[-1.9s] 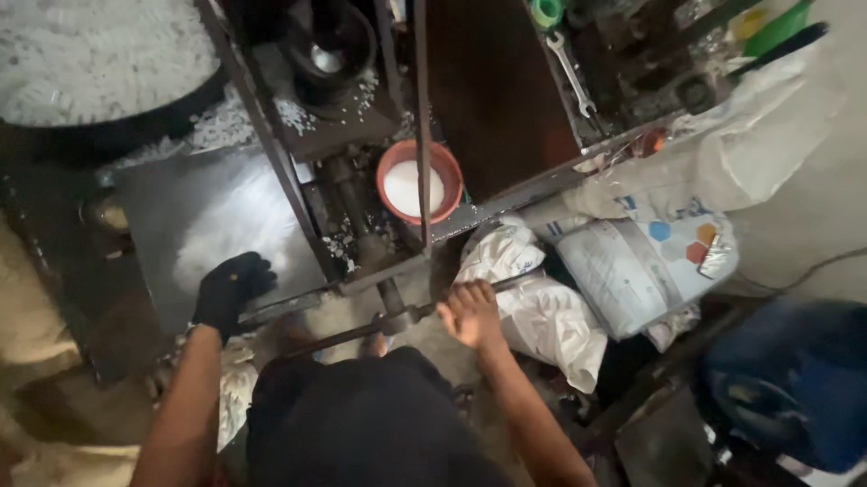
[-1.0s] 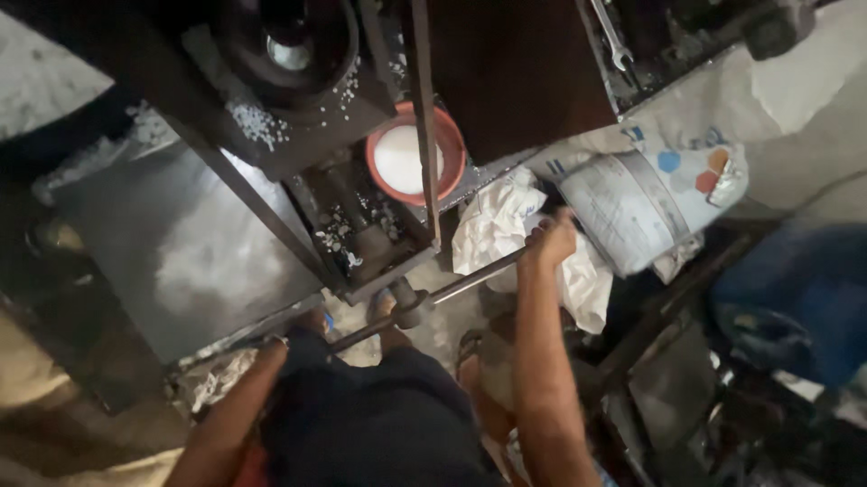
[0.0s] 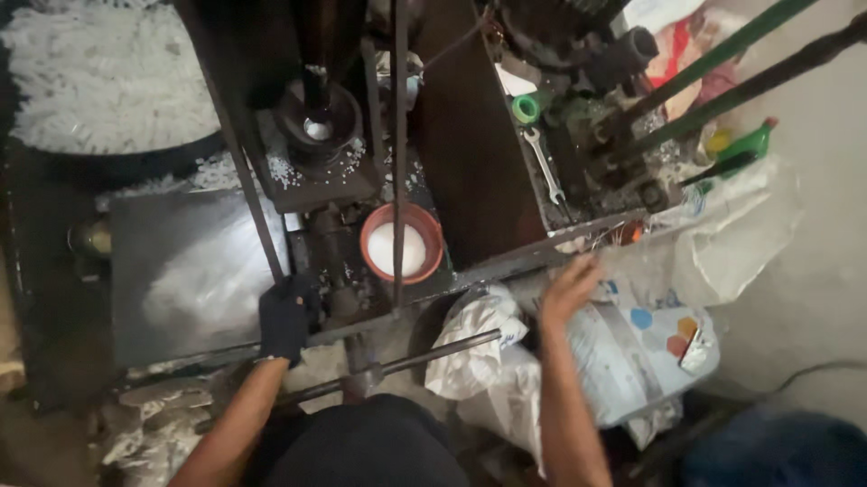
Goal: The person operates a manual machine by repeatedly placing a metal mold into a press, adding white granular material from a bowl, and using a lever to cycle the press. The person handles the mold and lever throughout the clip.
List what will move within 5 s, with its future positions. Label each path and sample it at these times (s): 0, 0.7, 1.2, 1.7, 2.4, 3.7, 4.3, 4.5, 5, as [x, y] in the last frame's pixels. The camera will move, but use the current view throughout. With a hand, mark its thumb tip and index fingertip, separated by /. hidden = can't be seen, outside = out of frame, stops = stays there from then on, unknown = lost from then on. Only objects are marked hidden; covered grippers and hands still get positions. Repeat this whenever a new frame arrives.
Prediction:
metal clamp screw crossbar handle: [360, 379] [360, 379] [360, 379] [360, 379] [360, 379] [360, 379] [368, 386] [368, 387] [328, 400]
black control lever: [718, 169] [700, 144] [704, 144] [708, 143] [713, 140] [738, 201] [705, 177] [694, 169] [666, 148]
left hand: [307, 282]/[314, 293] [300, 287]/[308, 297] [303, 285]/[315, 292] [304, 285]/[317, 292] [306, 287]/[316, 301] [262, 423]/[253, 410] [265, 429]/[255, 428] [277, 415]/[270, 413] [277, 371]/[288, 371]
right hand: [581, 261]/[597, 256] [687, 86]/[694, 90] [699, 86]/[696, 89] [710, 85]/[698, 100] [710, 89]/[703, 111] [728, 193]/[735, 192] [520, 319]/[512, 336] [534, 328]/[517, 348] [213, 450]/[212, 450]

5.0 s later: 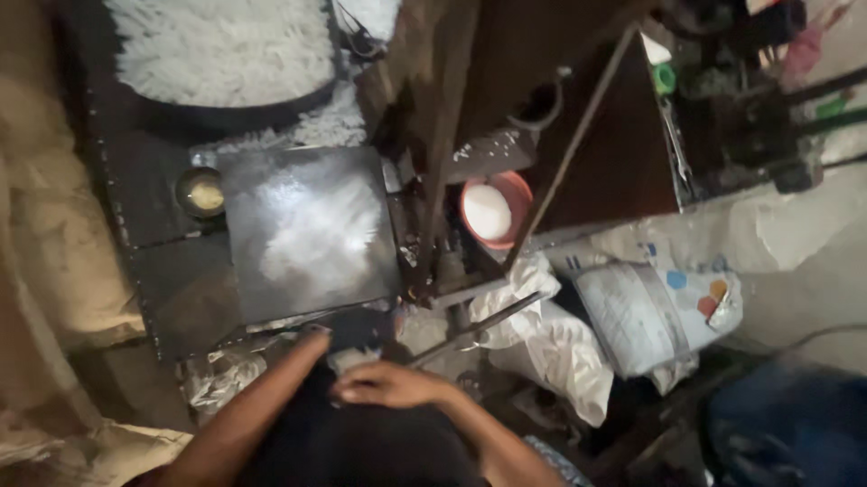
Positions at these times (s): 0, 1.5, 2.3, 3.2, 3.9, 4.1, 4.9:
metal clamp screw crossbar handle: [436, 352] [463, 327] stops
metal mold block: [396, 173] [358, 180] [318, 240] [318, 243] [318, 242] [313, 237] [308, 250]
left hand: [370, 323]/[377, 323] [360, 198]/[341, 175] [316, 265]/[283, 236] [317, 268]/[288, 235] [319, 265]/[293, 230] [321, 259]/[288, 229] [275, 302]/[280, 300]
right hand: [355, 398]/[347, 397] [418, 185]/[417, 188] [413, 175]/[413, 174] [414, 181]/[414, 183] [430, 205]/[424, 200] [481, 182]/[483, 178] [299, 280]/[341, 224]

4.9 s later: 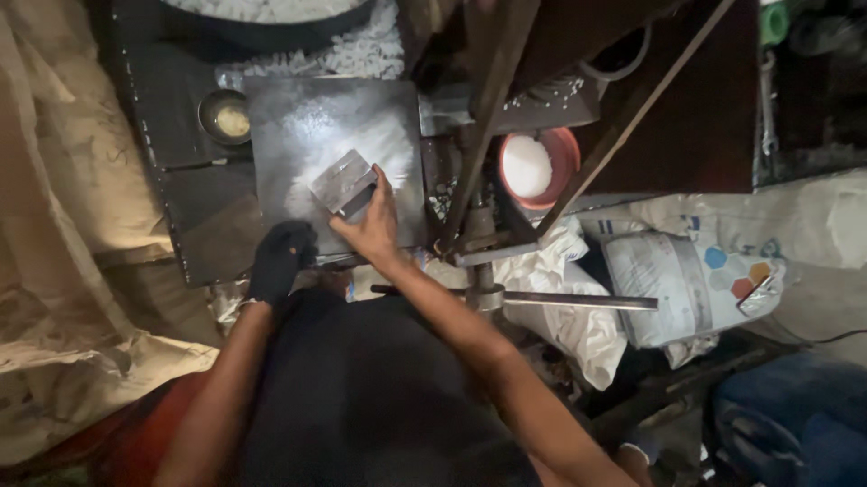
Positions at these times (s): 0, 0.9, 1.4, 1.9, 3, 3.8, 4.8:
metal mold block: [344, 185] [344, 178] [344, 178] [344, 178] [382, 187] [333, 177] [328, 186]
left hand: [303, 235]/[308, 233] [419, 164]/[409, 137] [424, 135]/[415, 122] [397, 126]/[392, 120] [388, 215]/[387, 148] [326, 182]/[326, 127] [281, 185]/[285, 173]
right hand: [331, 216]/[382, 162] [500, 202]/[500, 202] [492, 197]/[494, 202] [496, 203]/[499, 196] [497, 192]/[502, 215] [426, 226]/[422, 220] [392, 202]/[386, 203]

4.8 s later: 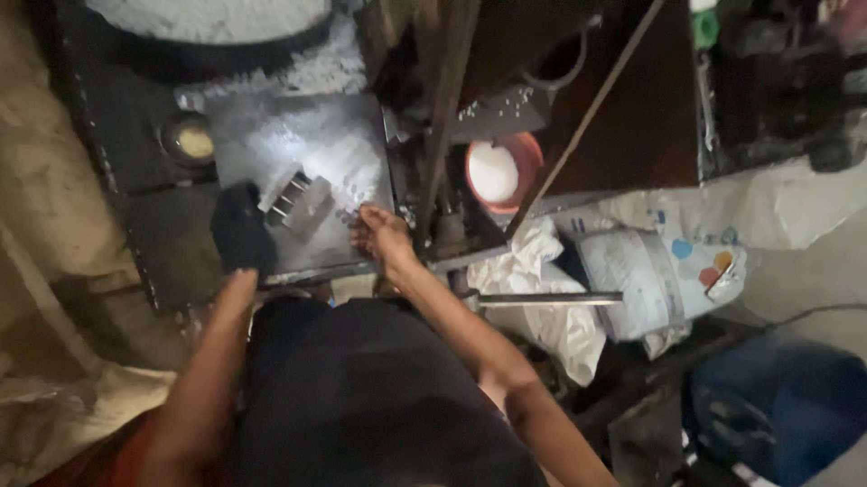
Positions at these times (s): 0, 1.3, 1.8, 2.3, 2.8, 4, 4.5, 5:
metal clamp screw crossbar handle: [469, 300] [469, 300] [469, 300] [469, 300] [469, 300] [469, 300] [469, 300] [435, 298]
metal mold block: [298, 202] [298, 202] [298, 202] [298, 202] [306, 186] [393, 90] [410, 140] [430, 133]
flat metal mold plate: hidden hidden [374, 165] [346, 215] [310, 180] hidden hidden hidden
left hand: [250, 196]/[253, 183] [365, 229]/[359, 213] [402, 146]/[391, 130] [326, 244]/[313, 221] [305, 208]/[281, 174] [397, 121]/[380, 102] [384, 142]/[385, 132] [306, 280]/[306, 274]
right hand: [364, 208]/[357, 209] [434, 217]/[436, 216] [463, 209]/[466, 208] [361, 237]/[370, 201] [315, 195]/[335, 173] [468, 196]/[471, 195] [467, 211]/[472, 207] [448, 274]/[449, 271]

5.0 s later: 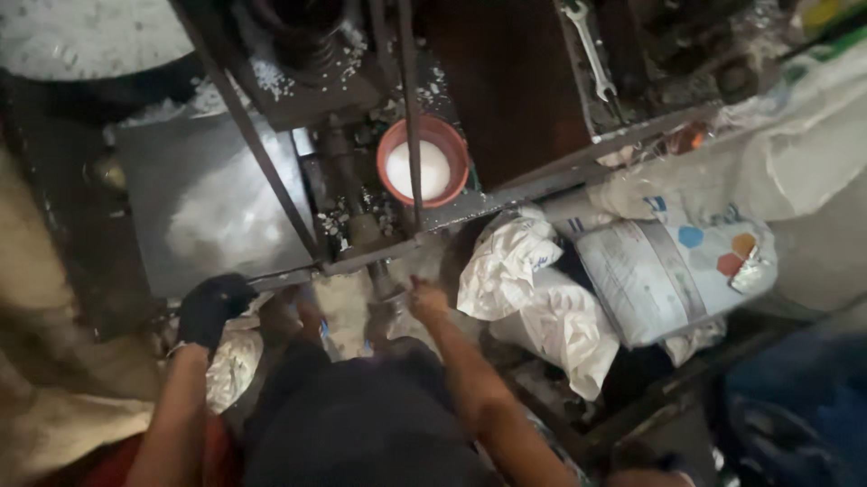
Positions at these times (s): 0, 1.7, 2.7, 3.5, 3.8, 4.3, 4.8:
black control lever: [848, 20] [848, 20] outside outside outside [821, 79] [822, 94]
left hand: [243, 291]/[247, 287] [325, 181]/[337, 193] [327, 185]/[338, 200] [326, 186]/[338, 192] [326, 181]/[335, 198] [317, 181]/[328, 196] [318, 183]/[329, 199]
right hand: [406, 279]/[410, 277] [748, 125]/[785, 110] outside outside outside [829, 28]/[817, 57] [836, 37]/[822, 68]

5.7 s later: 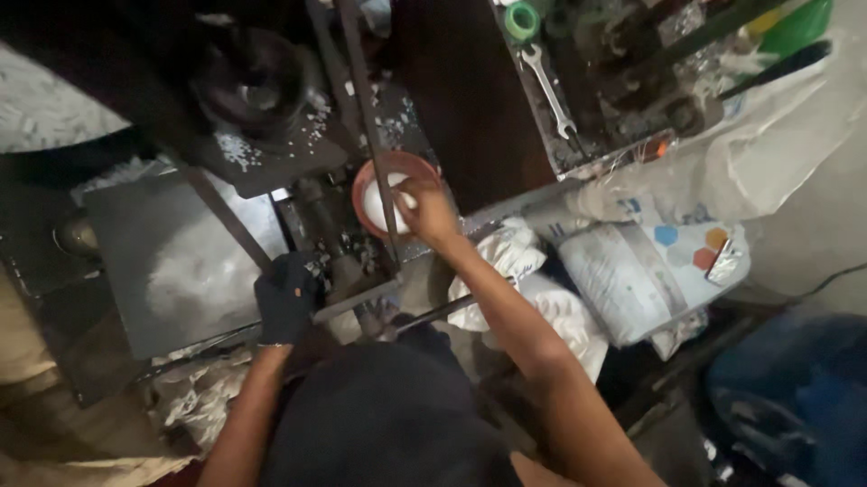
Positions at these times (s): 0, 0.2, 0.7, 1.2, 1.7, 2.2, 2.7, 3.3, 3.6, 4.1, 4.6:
metal clamp screw crossbar handle: [386, 333] [386, 333] [386, 333] [386, 333] [386, 333] [386, 333] [386, 333] [386, 333] [376, 348] [381, 345] [339, 370]
handful of white granules: hidden hidden [397, 204] [419, 167] [330, 37] [288, 71] [252, 99] [252, 99] [252, 99] [252, 99] hidden
left hand: [298, 258]/[312, 260] [306, 265]/[308, 261] [308, 271]/[306, 255] [297, 264]/[306, 257] [312, 255]/[323, 258] [318, 258]/[327, 261] [308, 257]/[314, 255] [297, 295]/[284, 285] [281, 398]/[276, 388] [296, 385]/[290, 382] [305, 365]/[307, 359]
right hand: [405, 191]/[405, 184] [383, 197]/[378, 186] [377, 195]/[378, 202] [419, 136]/[421, 156] outside outside [450, 92]/[436, 128] [444, 224]/[441, 216] [516, 256]/[509, 271] [549, 261]/[532, 283] [241, 453]/[236, 449]

